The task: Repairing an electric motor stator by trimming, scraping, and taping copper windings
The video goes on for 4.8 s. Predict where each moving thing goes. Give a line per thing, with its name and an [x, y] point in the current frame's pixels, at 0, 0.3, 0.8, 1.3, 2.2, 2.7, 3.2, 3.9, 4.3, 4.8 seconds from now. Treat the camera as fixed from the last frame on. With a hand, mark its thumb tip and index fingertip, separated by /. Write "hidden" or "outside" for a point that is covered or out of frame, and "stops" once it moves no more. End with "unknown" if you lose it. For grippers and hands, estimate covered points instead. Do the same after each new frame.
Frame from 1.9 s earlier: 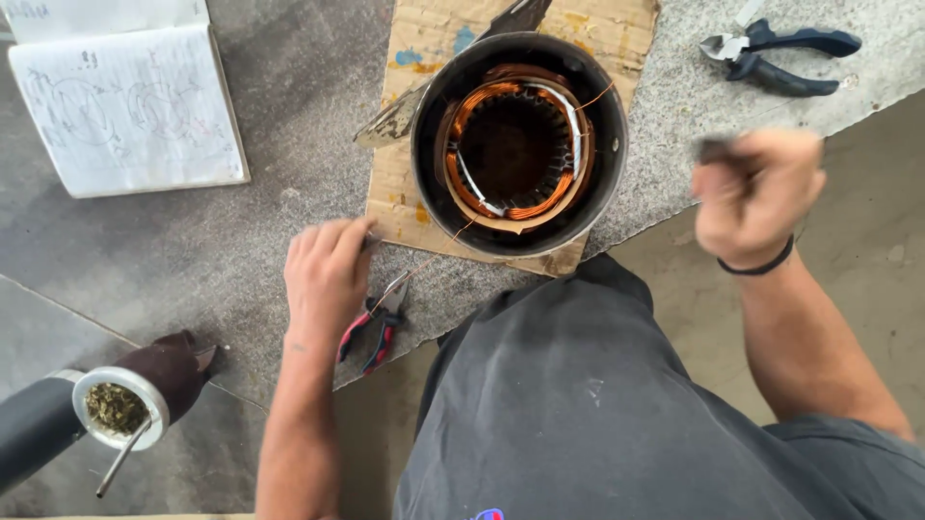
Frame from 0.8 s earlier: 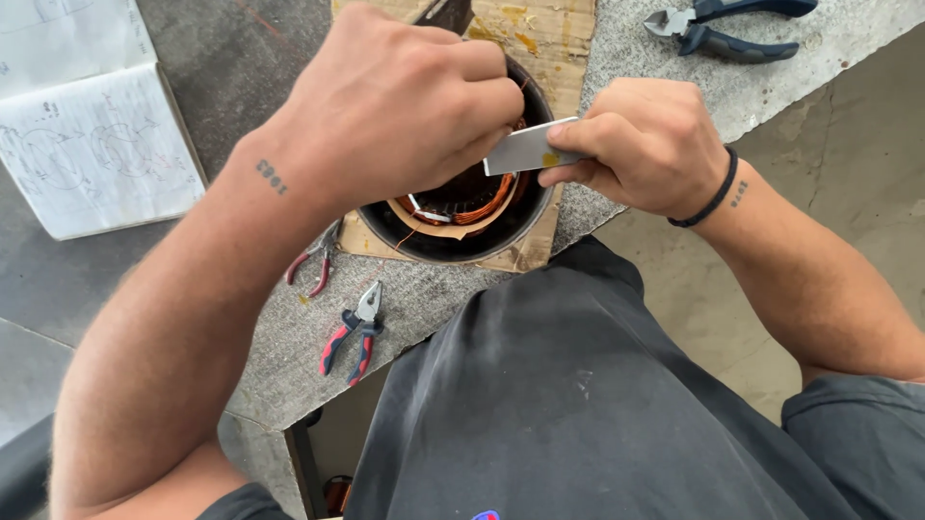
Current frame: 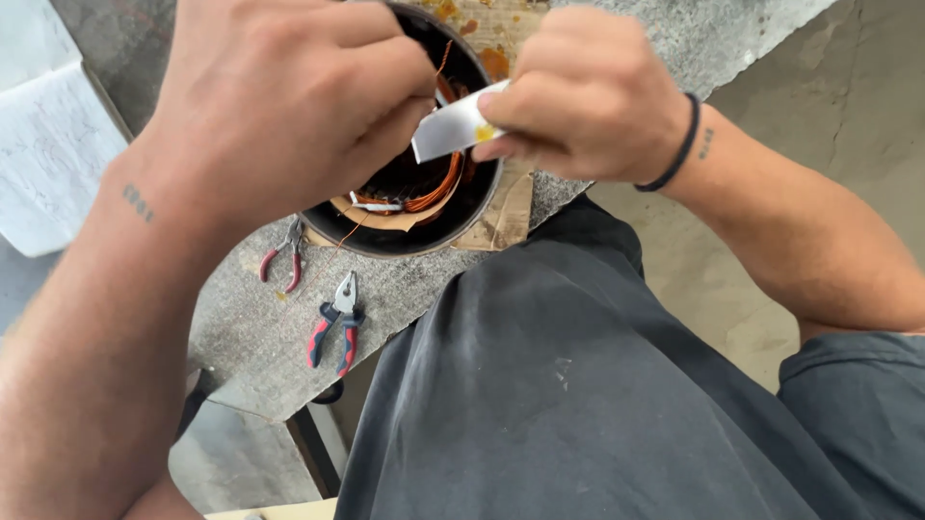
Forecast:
flat steel scraper blade: [460, 124] [464, 131] [465, 122] [462, 127] [464, 128] [522, 118] [470, 108] stops
left hand: [411, 71]/[379, 103] [413, 61]/[368, 111] [397, 62]/[360, 115] [405, 63]/[363, 115] [413, 66]/[367, 119] [414, 72]/[398, 106] [421, 101]/[409, 93] [426, 90]/[424, 106] [425, 86]/[427, 107] [414, 86]/[424, 107]
right hand: [484, 153]/[494, 108] [481, 152]/[487, 112] [486, 147]/[488, 111] [488, 145]/[488, 110] [485, 149]/[492, 116] [548, 120]/[543, 83] [514, 123]/[481, 83] [511, 128]/[475, 93] stops

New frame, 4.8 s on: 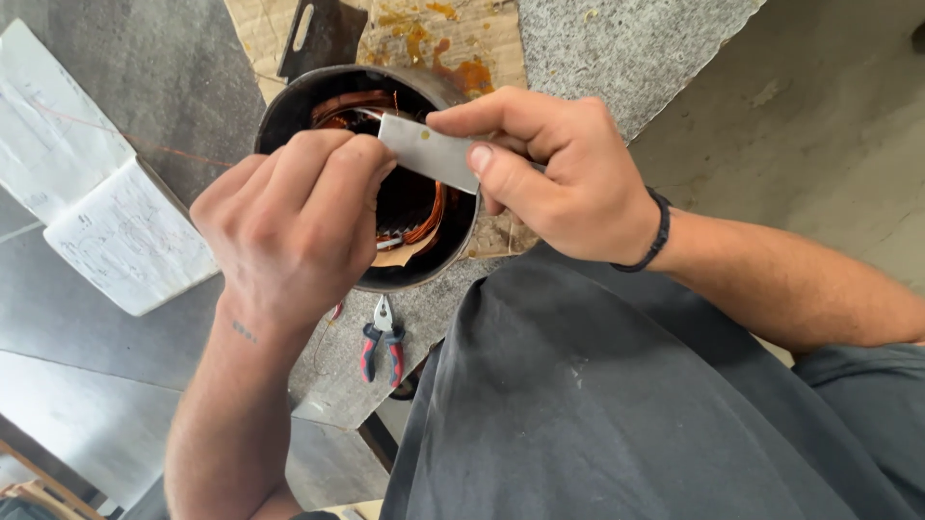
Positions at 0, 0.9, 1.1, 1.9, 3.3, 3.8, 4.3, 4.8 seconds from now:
flat steel scraper blade: [431, 152] [414, 178] [417, 179] [653, 128] [461, 168] [451, 180] [441, 185] [436, 190]
left hand: [353, 152]/[379, 158] [363, 149]/[374, 165] [363, 148]/[375, 165] [387, 211]/[350, 140] [447, 222]/[386, 122] [430, 258]/[380, 119] [422, 237]/[374, 122] [429, 231]/[371, 120]
right hand: [477, 156]/[437, 130] [454, 230]/[446, 224] [455, 234]/[449, 226] [613, 180]/[643, 72] [445, 198]/[442, 134] [427, 229]/[435, 141] [418, 228]/[435, 147] [408, 231]/[433, 146]

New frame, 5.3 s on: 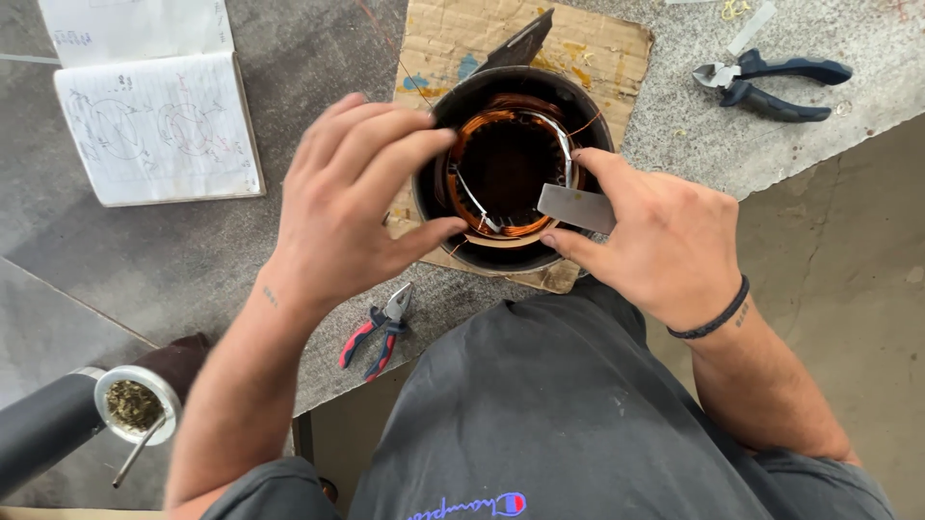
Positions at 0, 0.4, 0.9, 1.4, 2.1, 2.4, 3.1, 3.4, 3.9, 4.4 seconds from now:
flat steel scraper blade: [577, 208] [568, 210] [569, 210] [558, 212] [552, 202] [627, 224] [638, 76] [659, 94] [633, 228] [666, 165]
motor stator with copper windings: [513, 169] [514, 171] [516, 170] [512, 175] [518, 170] [517, 170] [514, 179] [517, 167] [490, 152] [483, 152]
stained cardboard sheet: [517, 137] [517, 137] [517, 137] [517, 137] [517, 137] [517, 137] [498, 139] [502, 139] [516, 138] [501, 133]
left hand: [476, 221]/[452, 140] [465, 220]/[437, 140] [468, 230]/[443, 137] [471, 231]/[444, 142] [472, 220]/[444, 145] [468, 217]/[446, 147] [561, 287]/[459, 268] [561, 278]/[444, 251] [441, 214]/[355, 147] [575, 254]/[585, 234]
right hand: [540, 230]/[583, 158] [530, 233]/[588, 166] [526, 240]/[587, 162] [504, 246]/[592, 176] [512, 231]/[590, 172] [576, 248]/[622, 175] [602, 93]/[556, 84] [645, 105]/[598, 87] [618, 228]/[588, 185] [671, 188]/[654, 157]

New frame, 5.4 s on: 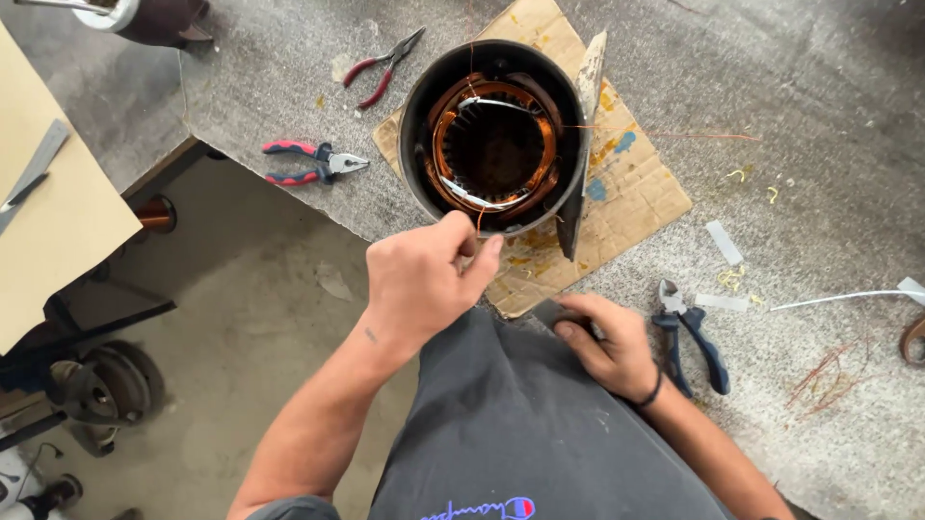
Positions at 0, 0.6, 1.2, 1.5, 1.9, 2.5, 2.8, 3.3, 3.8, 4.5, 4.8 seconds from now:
flat steel scraper blade: [559, 315] [498, 222] [490, 218] [494, 206] [485, 220] [484, 215] [483, 230] [485, 226] [486, 229] hidden hidden
left hand: [492, 243]/[463, 255] [468, 226]/[440, 256] [470, 228]/[440, 258] [474, 225]/[448, 255] [476, 226]/[451, 254] [473, 226]/[453, 251] [474, 225]/[452, 252] [473, 224]/[445, 256] [458, 229]/[440, 256] [469, 224]/[450, 250] [470, 222]/[452, 248]
right hand: [559, 322]/[554, 296] [528, 241]/[515, 212] [526, 232]/[516, 215] [525, 223]/[514, 205] [521, 234]/[512, 220] [520, 225]/[510, 211] [517, 236]/[512, 224] [517, 233]/[511, 225] [510, 231]/[514, 232] [521, 220]/[527, 231] [508, 221]/[518, 229]

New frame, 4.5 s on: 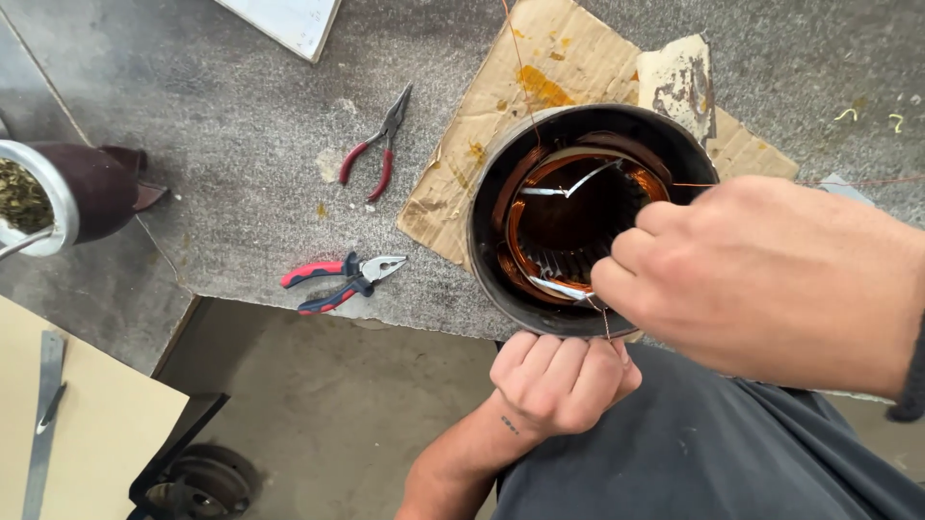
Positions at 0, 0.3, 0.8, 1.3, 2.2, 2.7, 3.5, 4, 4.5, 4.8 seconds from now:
flat steel scraper blade: hidden hidden hidden [751, 395] [612, 351] [624, 354] [619, 339] [613, 346] [611, 345] [623, 334]
left hand: [613, 344]/[591, 371] [614, 342]/[591, 366] [609, 339]/[590, 368] [645, 384]/[573, 388] [597, 337]/[566, 343] [588, 332]/[557, 344] [600, 340]/[565, 347] stops
right hand: [655, 299]/[669, 310] [645, 310]/[660, 315] [650, 299]/[655, 307] [803, 403]/[772, 368] [613, 383]/[633, 350] [620, 387]/[639, 358] [613, 376]/[631, 344] [615, 382]/[631, 344] [608, 378]/[629, 347] [611, 375]/[631, 343]

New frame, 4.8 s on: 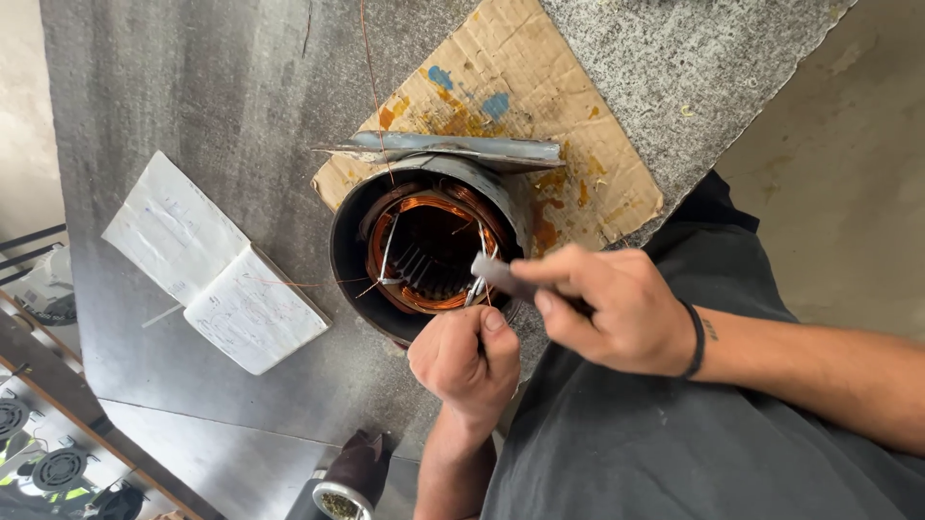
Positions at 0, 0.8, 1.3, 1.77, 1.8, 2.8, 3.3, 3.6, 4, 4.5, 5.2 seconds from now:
flat steel scraper blade: [506, 279] [505, 286] [503, 297] [497, 295] [499, 299] [499, 278] [501, 276] [502, 294] [576, 231] [527, 279] [491, 242]
left hand: [486, 313]/[496, 329] [487, 312]/[497, 332] [486, 314]/[496, 332] [484, 314]/[495, 330] [485, 314]/[495, 330] [485, 314]/[494, 334] [485, 315]/[496, 332] [487, 316]/[495, 339] [478, 301]/[479, 349] [450, 278]/[448, 295] [429, 286]/[433, 293]
right hand: [543, 304]/[518, 275] [543, 302]/[519, 273] [540, 309]/[514, 280] [534, 317]/[509, 286] [535, 312]/[511, 281] [538, 303]/[511, 274] [537, 301]/[511, 275] [544, 303]/[518, 276] [618, 228]/[595, 210] [549, 276]/[523, 246] [477, 219]/[519, 196]

